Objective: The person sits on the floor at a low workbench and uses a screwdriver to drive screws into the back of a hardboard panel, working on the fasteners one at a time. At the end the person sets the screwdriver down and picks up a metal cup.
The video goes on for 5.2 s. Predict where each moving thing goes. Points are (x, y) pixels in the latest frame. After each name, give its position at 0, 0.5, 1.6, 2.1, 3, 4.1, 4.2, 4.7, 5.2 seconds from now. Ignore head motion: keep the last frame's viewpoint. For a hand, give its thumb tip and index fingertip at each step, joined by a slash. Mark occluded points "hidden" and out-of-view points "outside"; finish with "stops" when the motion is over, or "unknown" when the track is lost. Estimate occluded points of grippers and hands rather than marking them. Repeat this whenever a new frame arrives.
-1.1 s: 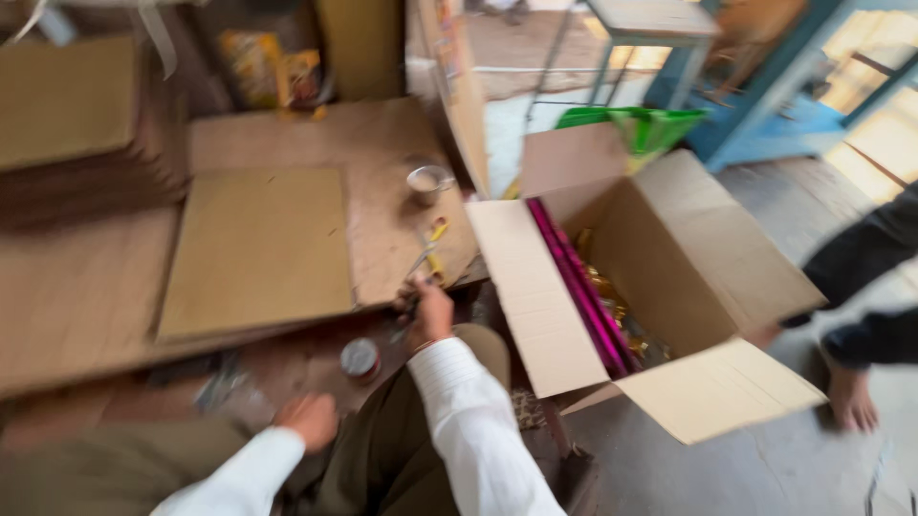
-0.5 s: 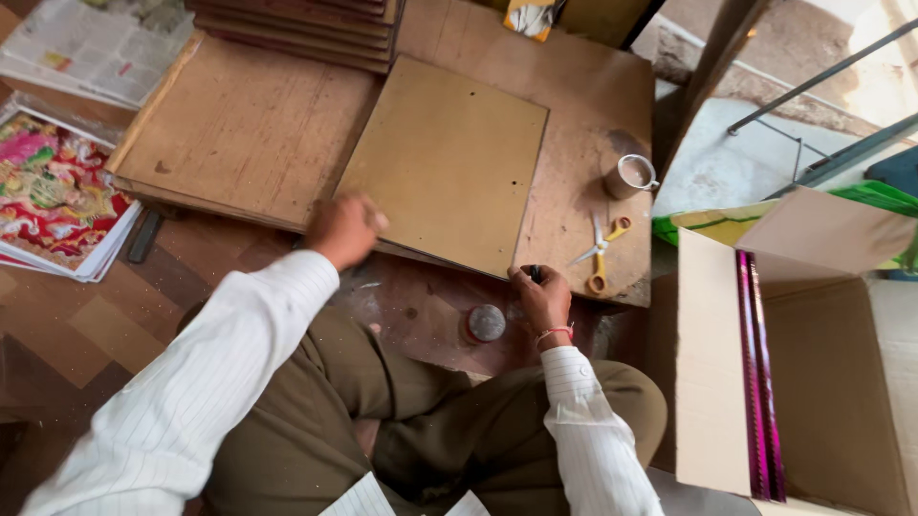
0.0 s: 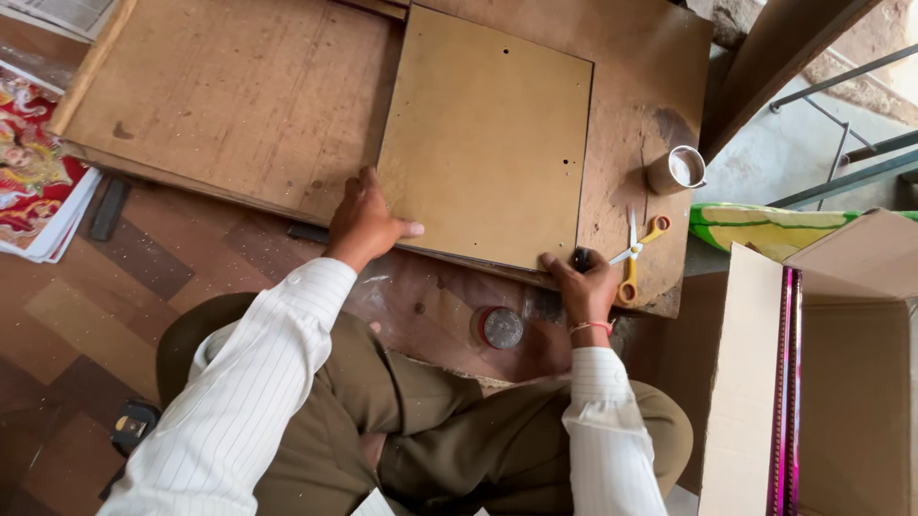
black-handled screwdriver: (581, 259) (588, 262) (572, 215) (571, 217) (575, 225) (585, 227) (582, 223) (624, 254) (580, 238)
left hand: (417, 228)/(368, 169) (415, 225)/(368, 171) (556, 229)/(553, 223) (558, 244)/(558, 229) (555, 247)/(557, 235) (550, 251)/(548, 240) (548, 249)/(550, 236) (514, 275)/(531, 251) (462, 223)/(464, 213)
right hand: (552, 256)/(567, 261) (563, 254)/(567, 257) (551, 216)/(574, 202) (561, 215)/(572, 196) (561, 220)/(571, 218) (563, 221)/(584, 229) (572, 217)/(588, 215) (650, 216)/(640, 216) (557, 227)/(559, 224)

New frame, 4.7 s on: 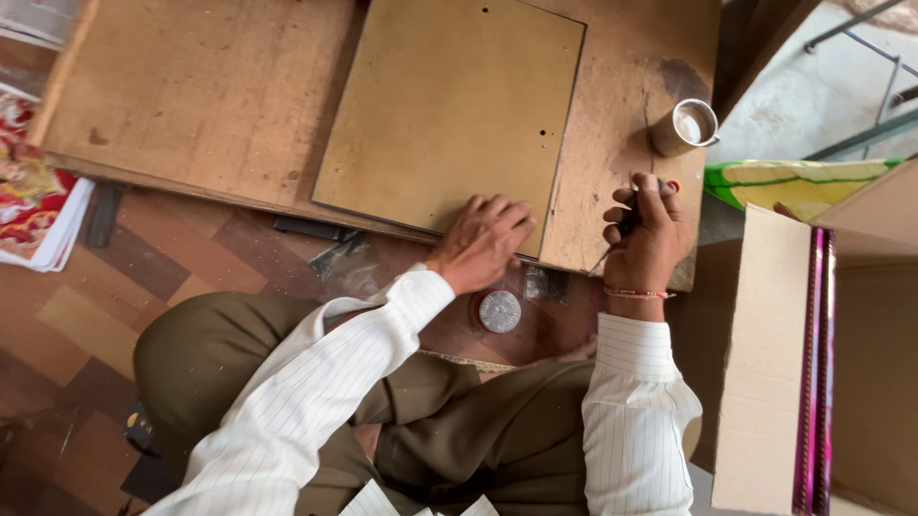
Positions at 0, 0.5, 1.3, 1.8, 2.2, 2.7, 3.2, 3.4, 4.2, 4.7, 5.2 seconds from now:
black-handled screwdriver: (627, 225) (574, 218) (435, 259) (371, 278) (481, 273) (506, 227) (472, 215) (462, 213) (576, 186) (583, 202) (583, 202)
left hand: (511, 255)/(528, 229) (448, 204)/(450, 193) (343, 116)/(347, 120) (356, 132)/(356, 135) (438, 200)/(433, 205) (443, 206)/(450, 206) (447, 199)/(453, 199) (448, 199)/(449, 196) (457, 204)/(448, 203) (457, 196)/(443, 199) (465, 181)/(452, 182)
right hand: (653, 182)/(643, 182) (550, 201)/(554, 197) (372, 288)/(374, 276) (373, 281)/(367, 264) (460, 269)/(455, 262) (493, 221)/(494, 219) (479, 212)/(472, 204) (476, 215)/(467, 206) (591, 191)/(616, 174) (646, 134)/(737, 116) (651, 129)/(711, 119)

